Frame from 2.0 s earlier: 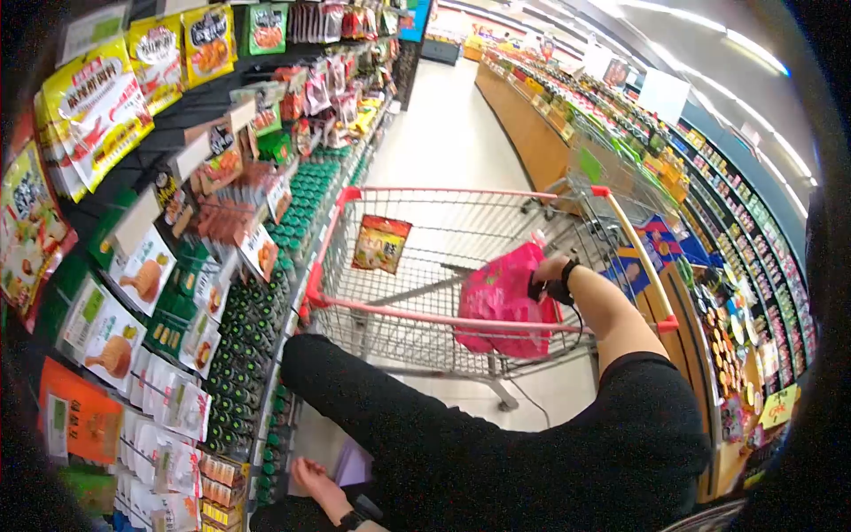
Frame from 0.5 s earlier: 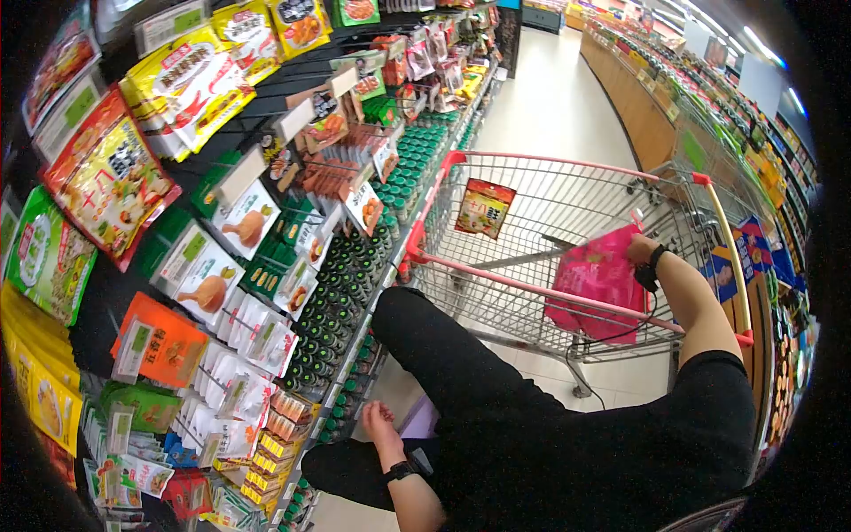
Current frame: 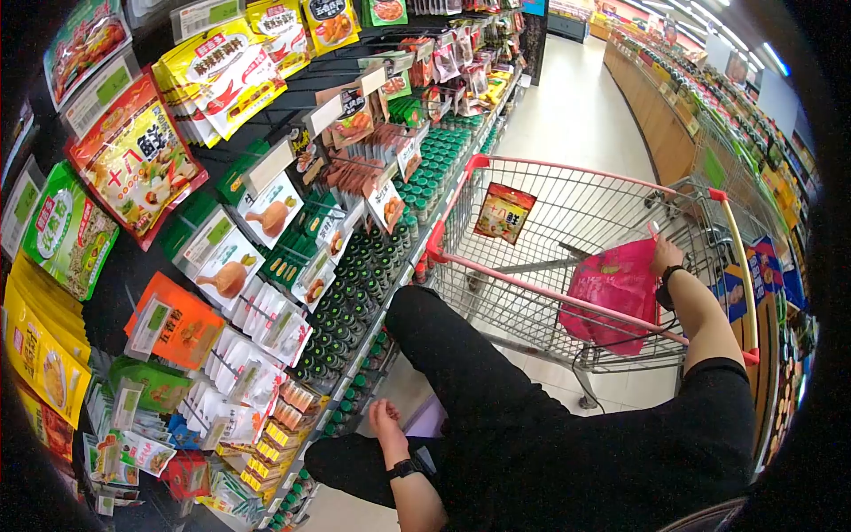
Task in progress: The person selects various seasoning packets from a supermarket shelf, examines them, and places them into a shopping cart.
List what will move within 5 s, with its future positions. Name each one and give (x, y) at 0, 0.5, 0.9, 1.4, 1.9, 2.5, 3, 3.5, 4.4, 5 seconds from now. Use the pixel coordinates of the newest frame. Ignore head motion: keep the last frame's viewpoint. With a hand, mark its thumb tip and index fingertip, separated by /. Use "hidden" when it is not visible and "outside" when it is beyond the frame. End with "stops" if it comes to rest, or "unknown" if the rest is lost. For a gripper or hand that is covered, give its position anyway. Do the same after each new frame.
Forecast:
red and yellow seasoning packet: (138, 162) (138, 162) (138, 162) (137, 167) (129, 197) (353, 392) (342, 346) (340, 369) (324, 384) (343, 380)
pink bag: (612, 295) (580, 327) stops
left hand: (382, 400)/(385, 403) (388, 398)/(391, 401) (387, 405)/(392, 409) (387, 408)/(392, 412) (390, 404)/(394, 406) (388, 415)/(378, 408) (401, 382)/(359, 376) (380, 408)/(361, 400) (370, 401)/(356, 400) (361, 416)/(347, 409)
right hand: (659, 258)/(662, 241) (570, 224)/(570, 207) (238, 199)/(218, 179) (176, 206)/(192, 191) (169, 191)/(159, 209) (395, 388)/(404, 374) (396, 402)/(356, 382) (373, 375)/(360, 382) (374, 367)/(354, 343) (379, 380)/(355, 381)

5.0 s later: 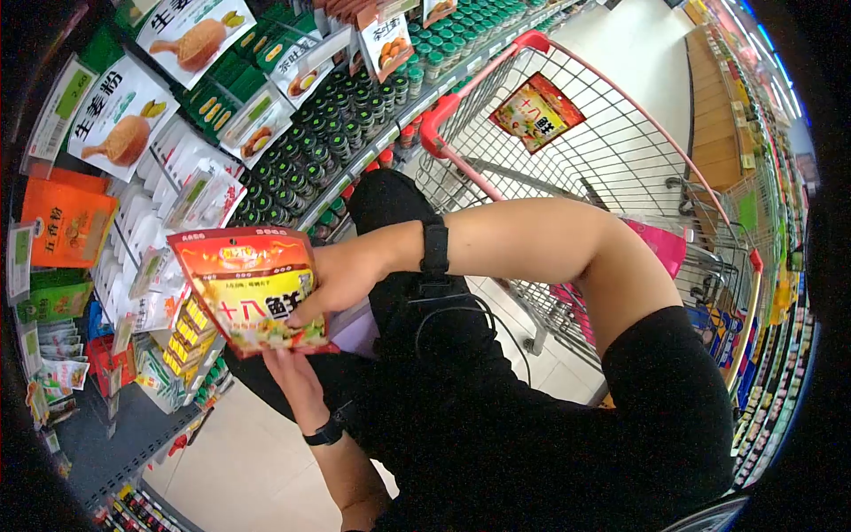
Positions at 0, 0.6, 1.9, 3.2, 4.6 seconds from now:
red and yellow seasoning packet: (255, 293) (292, 309) (526, 120) (519, 134) (519, 134)
left hand: (273, 343)/(262, 321) (305, 351)/(293, 341) (275, 334)/(281, 336) (282, 328)/(288, 330) (284, 334)/(291, 336)
right hand: (293, 324)/(264, 311) (280, 274)/(282, 270) (544, 110)/(550, 108) (566, 69)/(569, 72) unknown

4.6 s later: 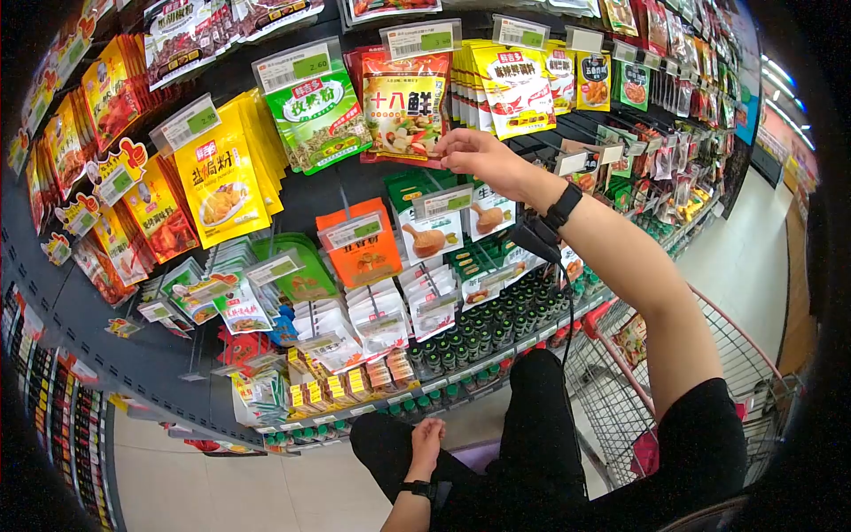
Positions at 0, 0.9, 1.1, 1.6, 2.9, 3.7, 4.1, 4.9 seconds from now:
red and yellow seasoning packet: (404, 109) (444, 144) (449, 233) (471, 413) (484, 403) (471, 398) (469, 395) (475, 403)
left hand: (439, 421)/(444, 425) (445, 422)/(448, 426) (444, 422)/(447, 426) (461, 425)/(468, 418) (466, 432)/(462, 413) (474, 424)/(447, 409) stops
right hand: (443, 162)/(435, 153) (504, 158)/(518, 162) (519, 248)/(534, 246) (490, 403)/(491, 403) (508, 361)/(508, 357) (507, 367)/(506, 351) (516, 363)/(512, 357) (515, 360)/(516, 358)

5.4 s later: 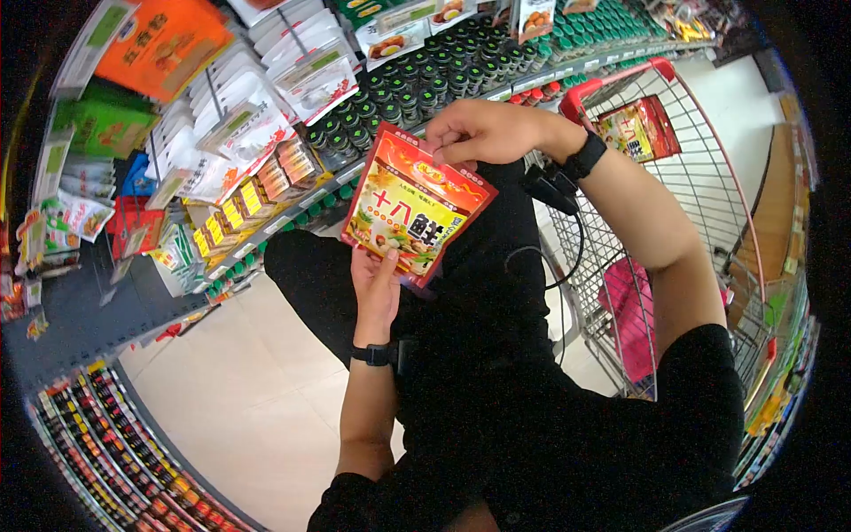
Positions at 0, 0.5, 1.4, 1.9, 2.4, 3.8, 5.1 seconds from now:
red and yellow seasoning packet: (416, 206) (578, 66) (634, 130) (631, 131) (634, 131) (754, 165) (621, 144)
left hand: (394, 250)/(375, 223) (346, 259)/(350, 253) (355, 253)/(357, 255) (363, 249)/(364, 251) (364, 247)/(365, 251) (366, 249)/(366, 253) (384, 244)/(386, 246)
right hand: (436, 164)/(443, 164) (691, 90)/(688, 94) (659, 127)/(659, 122) stops

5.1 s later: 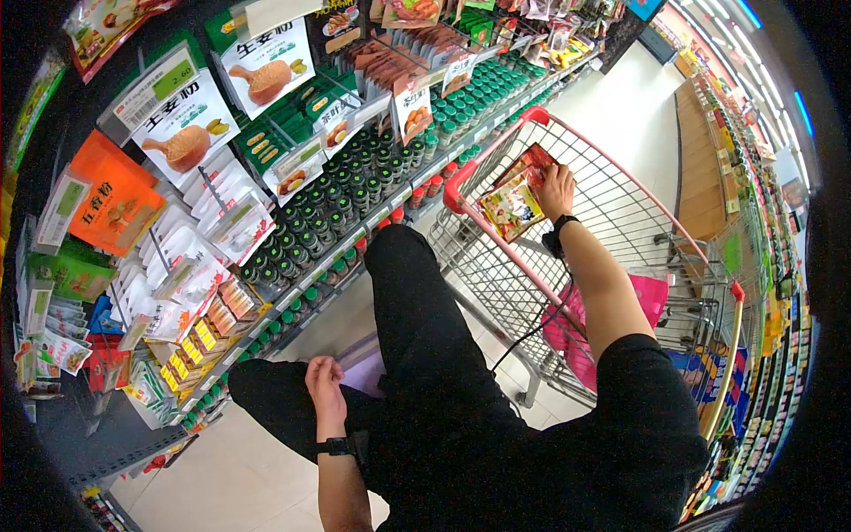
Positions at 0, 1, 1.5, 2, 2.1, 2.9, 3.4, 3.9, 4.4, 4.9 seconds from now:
right hand: (540, 183)/(552, 166) (533, 187)/(552, 168) (543, 175)/(545, 166) (544, 170)/(547, 166) (546, 167)/(549, 165) (545, 169)/(551, 168) (552, 170)/(556, 164) (556, 103)/(557, 109) outside/(142, 8) outside/(130, 3)

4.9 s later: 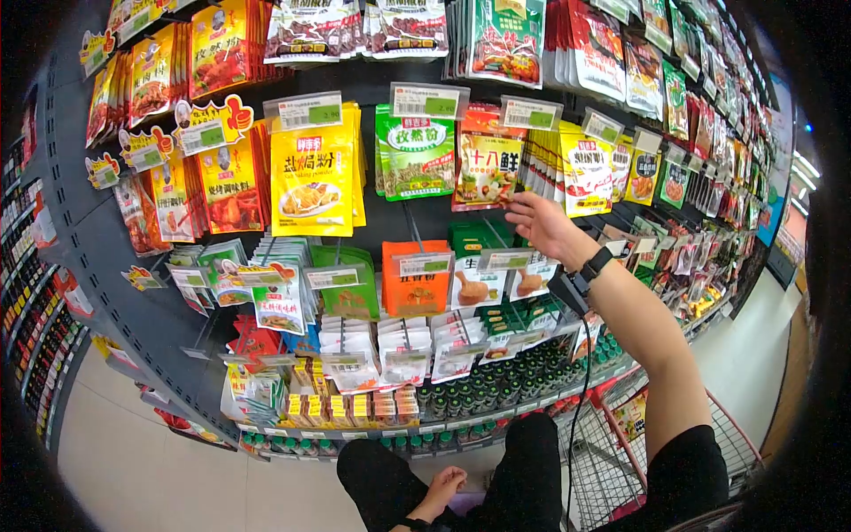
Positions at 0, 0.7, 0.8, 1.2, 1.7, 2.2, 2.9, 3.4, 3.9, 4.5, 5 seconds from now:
red and yellow seasoning packet: (487, 165) (483, 162) (483, 161) (495, 171) (527, 233) (504, 410) (498, 400) (482, 429) (480, 433) (510, 421) (500, 427)
left hand: (463, 474)/(465, 475) (462, 474)/(464, 476) (462, 474)/(465, 476) (462, 475)/(463, 476) (461, 477)/(462, 479) (463, 478)/(467, 479) (463, 470)/(469, 477) (472, 463)/(463, 451) (458, 462)/(454, 445) (461, 445)/(475, 434) (477, 457)/(468, 447)
right hand: (517, 195)/(510, 197) (494, 191)/(501, 198) (493, 191)/(497, 197) (513, 193)/(506, 203) (566, 248)/(556, 259) (518, 429)/(530, 422) (502, 416)/(504, 425) (504, 454)/(511, 447) (515, 418)/(522, 407) (517, 394)/(519, 399) (515, 402)/(521, 403)

